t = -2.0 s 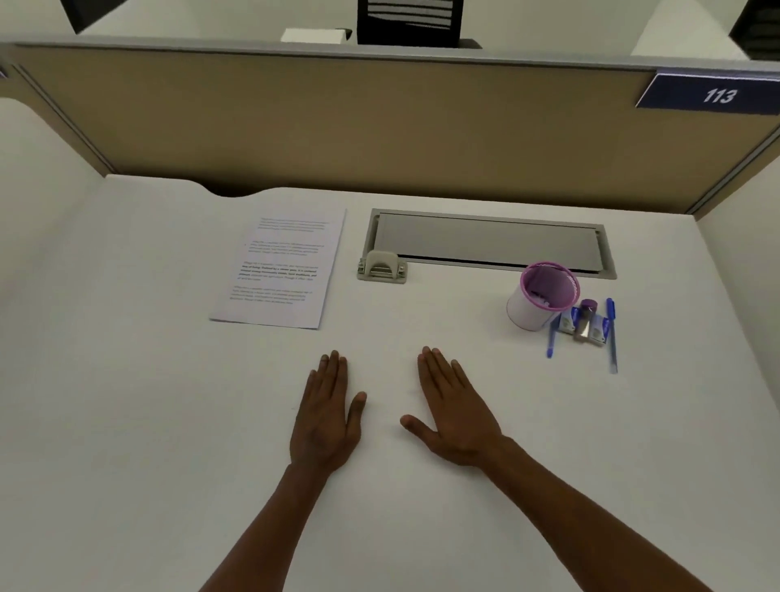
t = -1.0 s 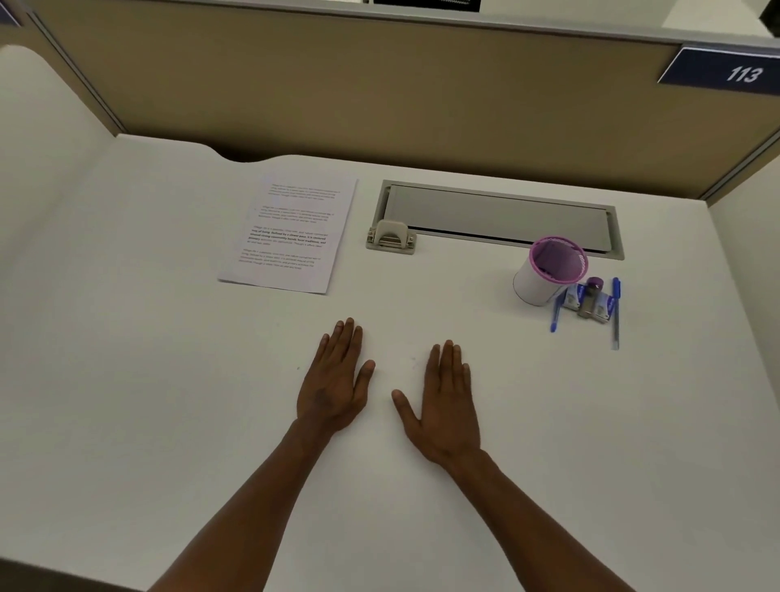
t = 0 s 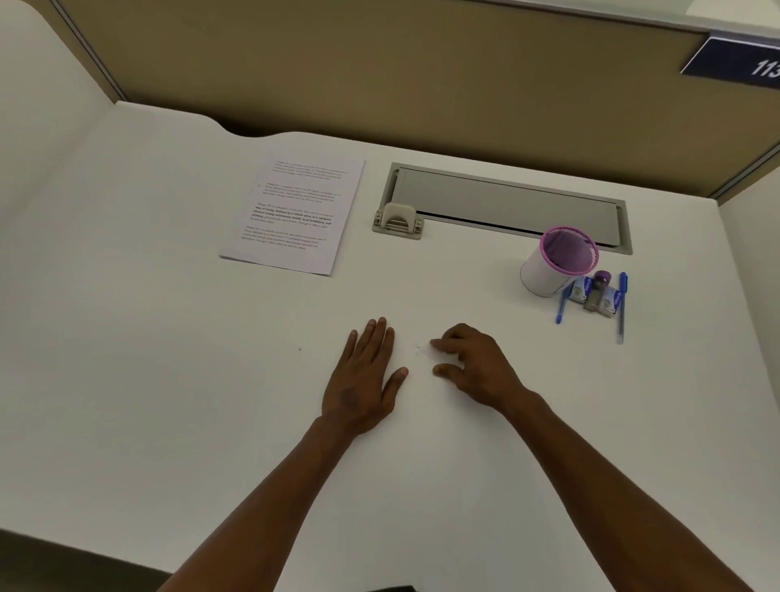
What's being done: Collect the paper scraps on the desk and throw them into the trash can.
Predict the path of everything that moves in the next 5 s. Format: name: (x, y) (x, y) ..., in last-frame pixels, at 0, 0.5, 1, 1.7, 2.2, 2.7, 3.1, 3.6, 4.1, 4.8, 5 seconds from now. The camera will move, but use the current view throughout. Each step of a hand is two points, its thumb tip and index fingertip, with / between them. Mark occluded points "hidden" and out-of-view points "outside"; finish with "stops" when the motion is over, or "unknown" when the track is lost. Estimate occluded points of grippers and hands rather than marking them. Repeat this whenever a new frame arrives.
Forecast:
small white paper scraps: (423, 350) (420, 355) (429, 354) (414, 361) (427, 347) (440, 331) (594, 239) hidden hidden hidden hidden
left hand: (400, 367)/(386, 327) (401, 367)/(387, 327) (401, 366)/(386, 327) (402, 365)/(387, 326) (402, 365)/(387, 328) (402, 366)/(387, 326) (402, 367)/(388, 327) (402, 368)/(387, 326) (403, 368)/(387, 326) (385, 364)/(372, 330) (353, 373)/(339, 343)
right hand: (435, 368)/(432, 342) (426, 360)/(414, 343) (435, 359)/(425, 347) (416, 360)/(415, 355) (417, 360)/(417, 360) (441, 336)/(441, 328) (590, 244)/(591, 238) (561, 244)/(563, 238) (557, 251)/(561, 239) (439, 376)/(482, 340) (398, 402)/(436, 350)

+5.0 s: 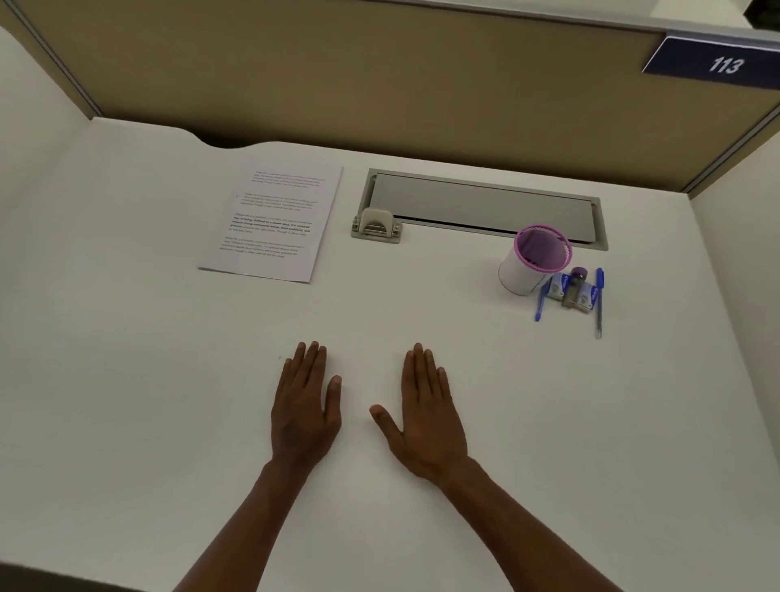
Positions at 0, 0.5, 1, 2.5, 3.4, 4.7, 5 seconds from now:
left hand: (333, 380)/(319, 349) (295, 407)/(272, 375) (325, 389)/(295, 350) (340, 430)/(326, 368) (349, 421)/(329, 369) outside outside
right hand: (377, 406)/(415, 352) (372, 426)/(386, 361) (382, 416)/(416, 363) (378, 408)/(420, 368) (348, 397)/(377, 352) (340, 472)/(329, 434) (355, 454)/(355, 413)

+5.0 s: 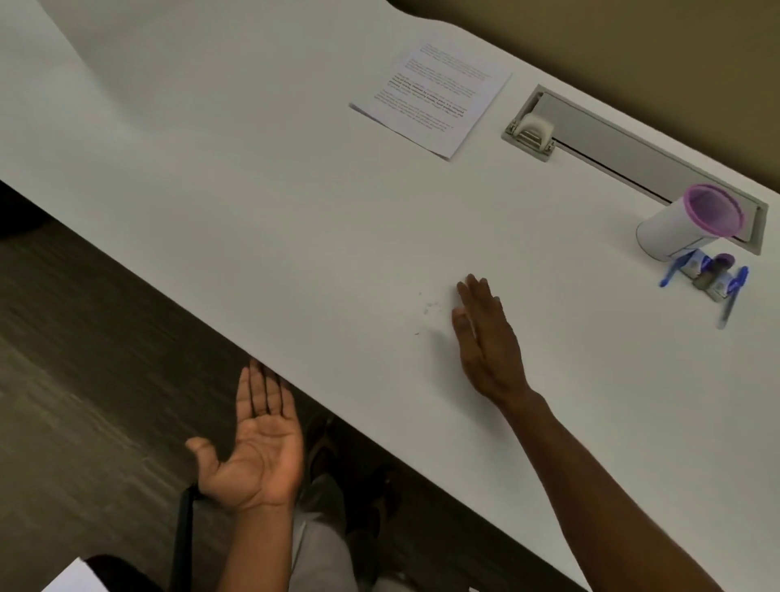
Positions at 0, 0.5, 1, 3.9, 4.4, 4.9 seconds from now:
small white paper scraps: (429, 308) (429, 308) (429, 308) hidden hidden (308, 392)
right hand: (459, 312)/(463, 284) (425, 289)/(421, 262) (451, 290)/(442, 268) unknown

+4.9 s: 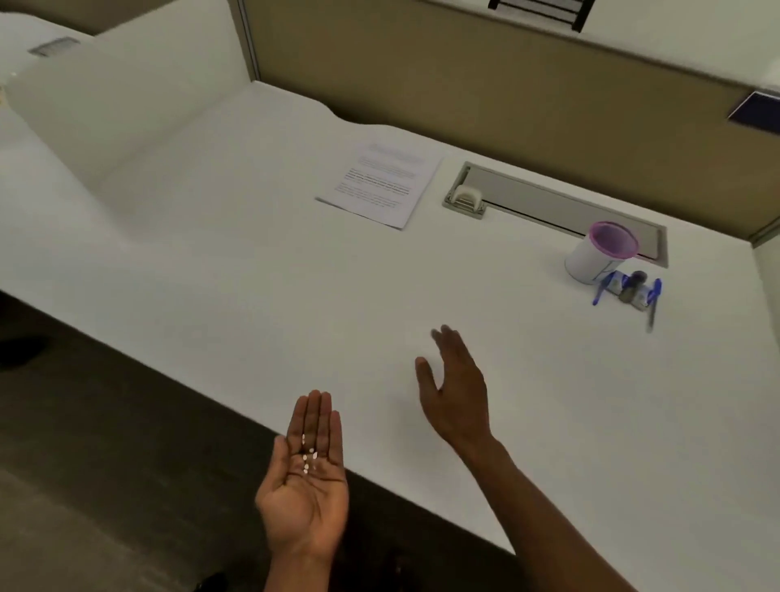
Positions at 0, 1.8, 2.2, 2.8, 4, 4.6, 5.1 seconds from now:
small white paper scraps: (308, 458) (310, 498) (290, 521) (489, 323) (609, 231) hidden hidden
left hand: (289, 434)/(314, 403) (308, 476)/(335, 477) (292, 478)/(326, 469) (503, 291)/(537, 300) (654, 156)/(641, 223) (647, 157)/(626, 220) (648, 158)/(616, 214)
right hand: (421, 359)/(434, 329) (324, 513)/(311, 481) (363, 431)/(345, 430) (570, 296)/(540, 288) (662, 209)/(650, 197) (620, 236)/(629, 211) (623, 239)/(631, 216)

